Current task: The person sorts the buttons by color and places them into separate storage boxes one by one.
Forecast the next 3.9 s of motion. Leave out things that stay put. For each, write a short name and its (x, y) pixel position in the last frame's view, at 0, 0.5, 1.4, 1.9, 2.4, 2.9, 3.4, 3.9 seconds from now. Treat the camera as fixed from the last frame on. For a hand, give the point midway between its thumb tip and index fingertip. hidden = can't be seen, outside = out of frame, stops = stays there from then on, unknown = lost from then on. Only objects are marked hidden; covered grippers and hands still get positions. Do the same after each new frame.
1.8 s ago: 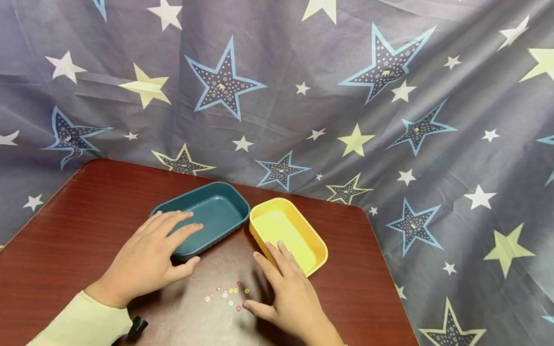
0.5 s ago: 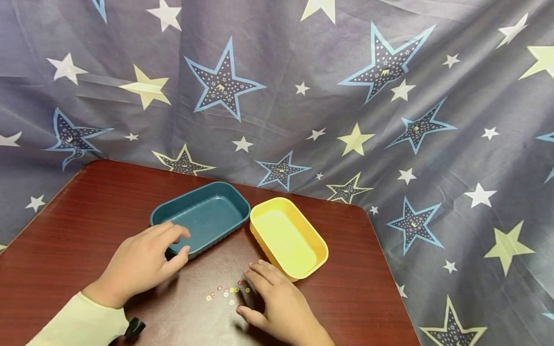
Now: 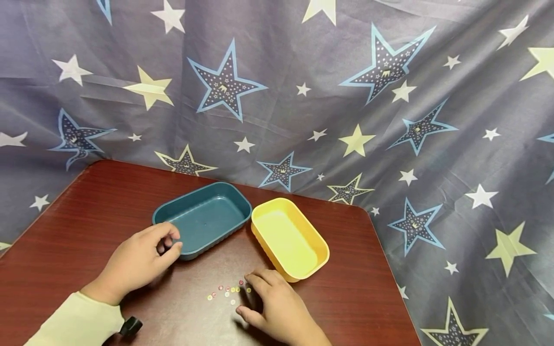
left hand: (176, 243) (165, 240) stops

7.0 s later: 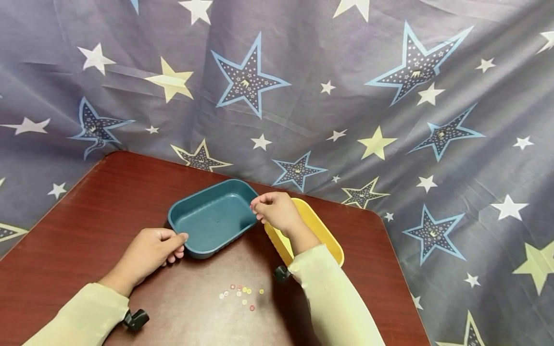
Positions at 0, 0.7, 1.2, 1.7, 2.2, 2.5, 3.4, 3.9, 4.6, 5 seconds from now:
small red button: (253, 208) (244, 210) (246, 212) (240, 226) stops
right hand: (248, 206) (239, 208) (240, 211) (243, 236) (239, 274) (232, 289) (231, 295) (234, 293) stops

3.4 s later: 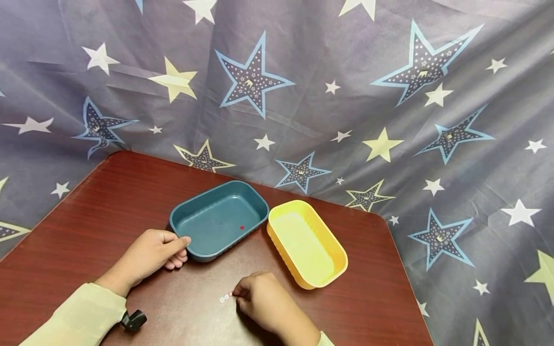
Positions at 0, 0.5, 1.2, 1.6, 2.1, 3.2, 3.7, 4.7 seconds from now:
small yellow button: hidden hidden hidden hidden hidden hidden (249, 282) (258, 241)
right hand: (232, 297) (235, 296) (234, 296) (237, 298) (238, 298) (239, 297) (248, 284) (254, 240)

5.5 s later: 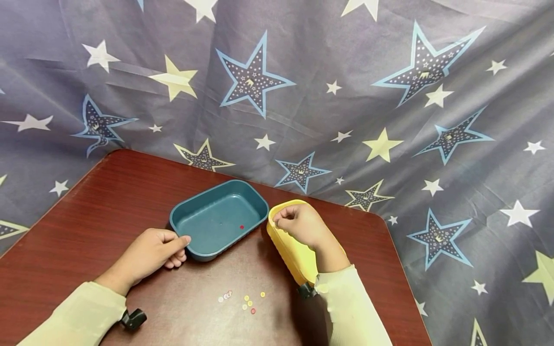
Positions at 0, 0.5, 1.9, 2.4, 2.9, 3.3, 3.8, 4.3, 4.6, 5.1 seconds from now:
right hand: (272, 223) (280, 226) (292, 233) unknown

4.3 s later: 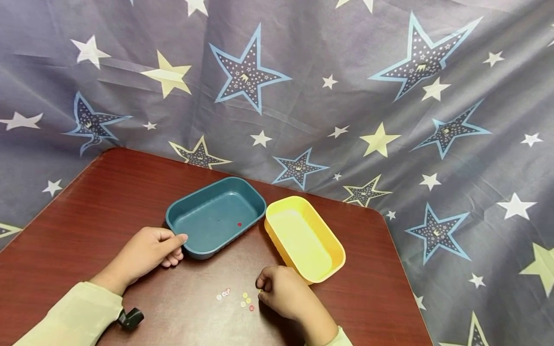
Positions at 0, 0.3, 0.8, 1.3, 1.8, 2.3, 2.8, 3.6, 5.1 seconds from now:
small yellow button: (260, 292) (259, 293) (259, 294) (260, 294) (258, 294) (258, 293) (257, 292) (267, 277) (284, 249)
right hand: (257, 290) (257, 291) (257, 293) (258, 293) (257, 293) (257, 293) (255, 291) (265, 277) (280, 248)

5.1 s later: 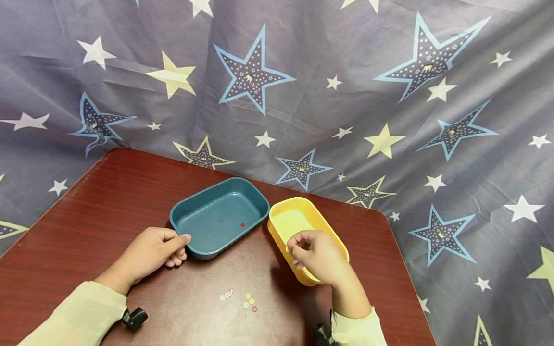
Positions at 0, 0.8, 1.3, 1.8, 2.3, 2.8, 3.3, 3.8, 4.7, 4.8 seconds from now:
small yellow button: (287, 250) (296, 240) (299, 231) (298, 228) (297, 230) (295, 233) (293, 234) hidden hidden hidden
right hand: (284, 249) (290, 238) (294, 230) (294, 228) (293, 229) (291, 232) stops

